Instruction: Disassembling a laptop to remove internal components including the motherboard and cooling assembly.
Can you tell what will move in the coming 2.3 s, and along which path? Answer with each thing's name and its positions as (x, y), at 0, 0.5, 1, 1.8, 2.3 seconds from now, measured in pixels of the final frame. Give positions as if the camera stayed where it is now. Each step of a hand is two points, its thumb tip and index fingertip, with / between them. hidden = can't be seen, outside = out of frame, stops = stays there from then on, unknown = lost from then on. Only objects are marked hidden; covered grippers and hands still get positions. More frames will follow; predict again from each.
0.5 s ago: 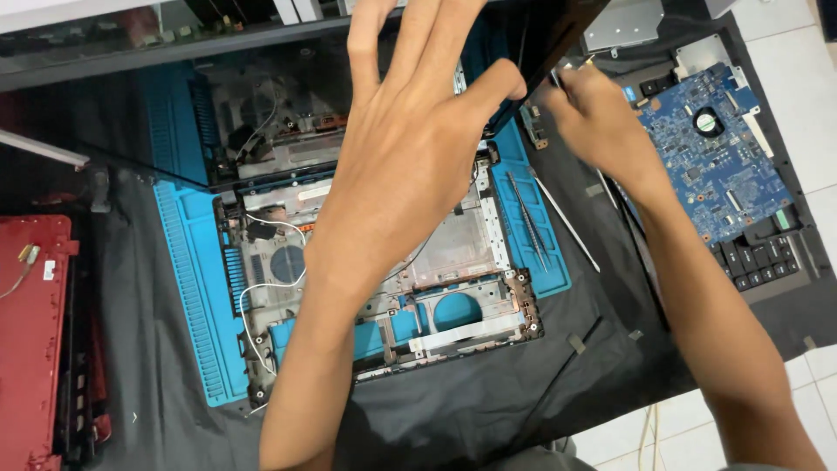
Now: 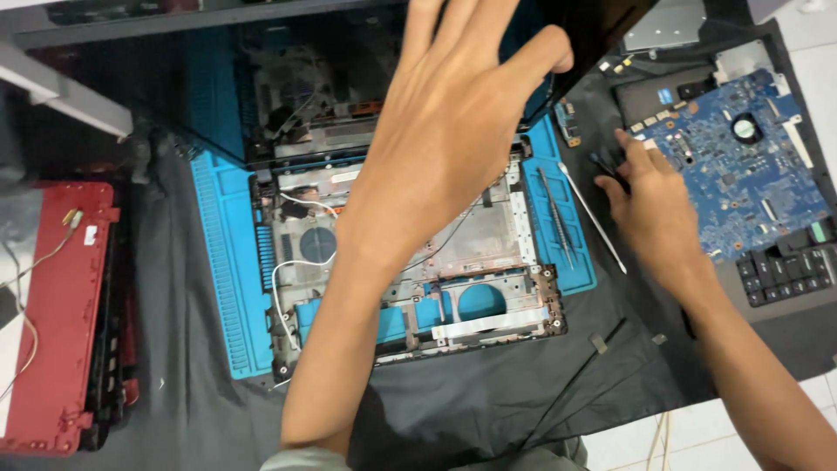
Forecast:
black Acer laptop screen assembly: (340, 81) (352, 79) (360, 73) (369, 74) (424, 210)
left hand: (488, 97)/(542, 60) (470, 109)/(514, 66) (216, 166)/(189, 137) (186, 144)/(180, 143) (216, 292)/(238, 279)
right hand: (602, 182)/(620, 132) (543, 118)/(557, 106) (534, 107)/(539, 91) (560, 96)/(579, 27) (624, 290)/(603, 210)

